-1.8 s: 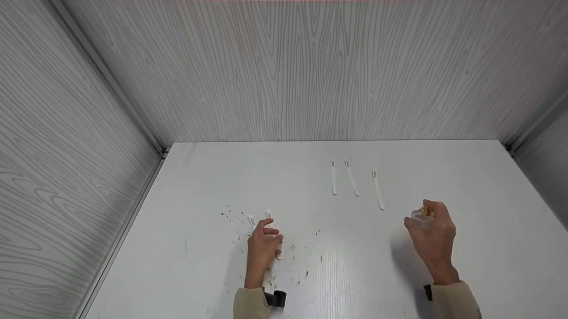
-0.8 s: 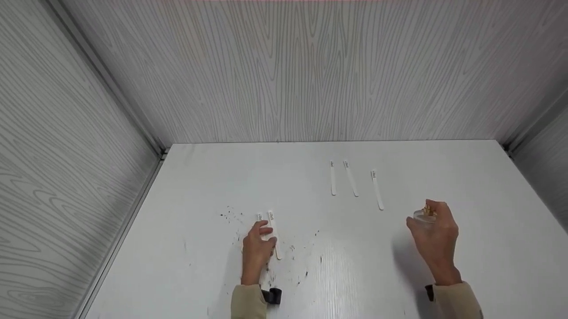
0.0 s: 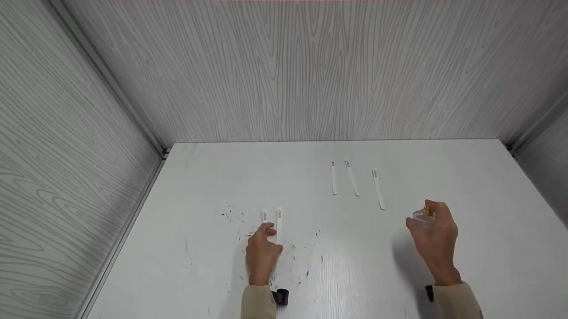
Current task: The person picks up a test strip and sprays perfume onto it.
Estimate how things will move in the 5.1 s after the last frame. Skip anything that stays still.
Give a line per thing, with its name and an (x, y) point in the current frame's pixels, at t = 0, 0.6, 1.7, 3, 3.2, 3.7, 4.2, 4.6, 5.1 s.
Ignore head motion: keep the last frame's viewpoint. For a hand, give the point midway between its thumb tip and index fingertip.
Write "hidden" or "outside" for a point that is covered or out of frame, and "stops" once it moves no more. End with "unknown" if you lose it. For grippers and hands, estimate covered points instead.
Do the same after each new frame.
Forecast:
clear glass perfume bottle with gold sprayer: (423, 216) (421, 217) (424, 218) (419, 215) (419, 215) (417, 214) (412, 213) (409, 213) (407, 214)
white paper test strip: (279, 230) (288, 231) (297, 221) (326, 213) (332, 211) (340, 210) (345, 211) (349, 210) (355, 211)
white paper test strip: (264, 220) (269, 222) (268, 235) stops
left hand: (273, 232) (274, 234) (291, 228) (322, 219) (327, 218) (335, 218) (339, 217) (344, 217) (349, 218)
right hand: (414, 207) (412, 207) (415, 208) (409, 206) (409, 206) (407, 204) (402, 205) (398, 205) (396, 206)

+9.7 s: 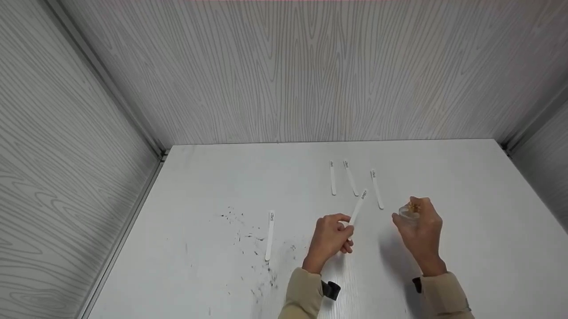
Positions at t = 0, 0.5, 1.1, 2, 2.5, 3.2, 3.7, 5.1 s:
white paper test strip: (356, 212) (355, 213) (348, 208) (335, 194) (325, 189) (324, 187) (323, 185) (317, 179)
left hand: (350, 219) (349, 220) (343, 215) (330, 203) (321, 197) (320, 193) (320, 189) (313, 195)

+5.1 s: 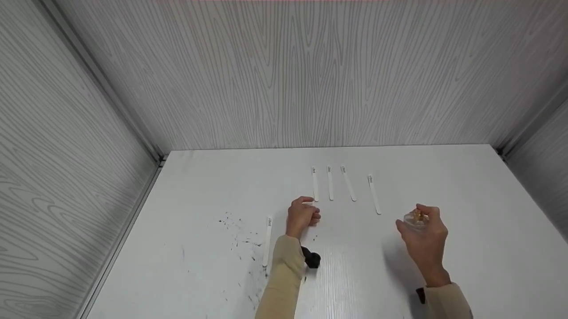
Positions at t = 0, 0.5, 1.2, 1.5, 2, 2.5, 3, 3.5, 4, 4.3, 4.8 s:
left hand: (311, 200) (301, 203) (291, 211) (289, 212) (281, 215) (270, 219) (258, 225) (253, 230) (255, 232) (256, 233) (260, 231)

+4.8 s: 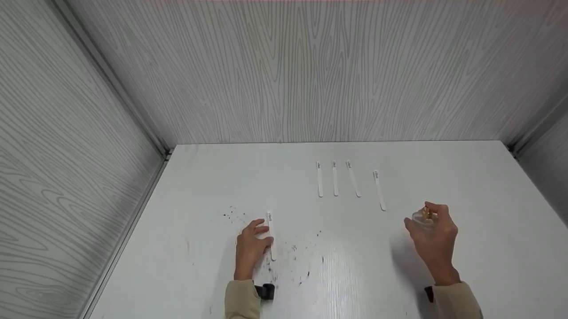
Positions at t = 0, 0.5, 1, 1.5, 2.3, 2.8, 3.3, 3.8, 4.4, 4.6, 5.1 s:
clear glass perfume bottle with gold sprayer: (423, 217) (424, 218) (419, 216) (420, 218) (414, 216) (413, 217) (409, 217) (407, 217) stops
white paper test strip: (272, 235) (275, 234) (277, 236) (279, 236) (293, 227) (310, 221) (331, 220) (338, 217) (346, 214) (350, 214) (358, 215)
left hand: (264, 225) (269, 231) (268, 234) (270, 237) (290, 229) (309, 225) (327, 222) (335, 219) (341, 216) (345, 216) (352, 217)
right hand: (412, 207) (415, 208) (409, 207) (411, 208) (403, 207) (401, 207) (399, 208) (397, 208) stops

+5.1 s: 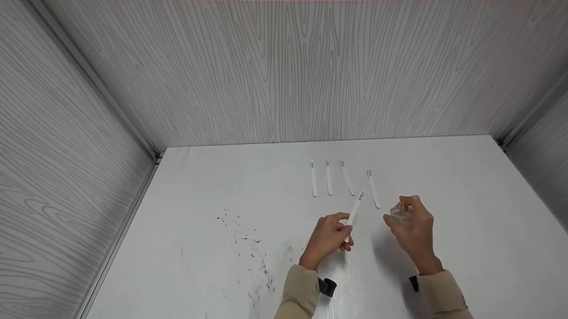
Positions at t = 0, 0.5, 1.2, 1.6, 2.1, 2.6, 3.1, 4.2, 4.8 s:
white paper test strip: (353, 214) (355, 214) (353, 215) (354, 213) (354, 213) (354, 212) (354, 212) (342, 209) (328, 195)
left hand: (347, 216) (349, 216) (347, 216) (348, 216) (349, 216) (349, 217) (348, 216) (337, 211) (323, 203)

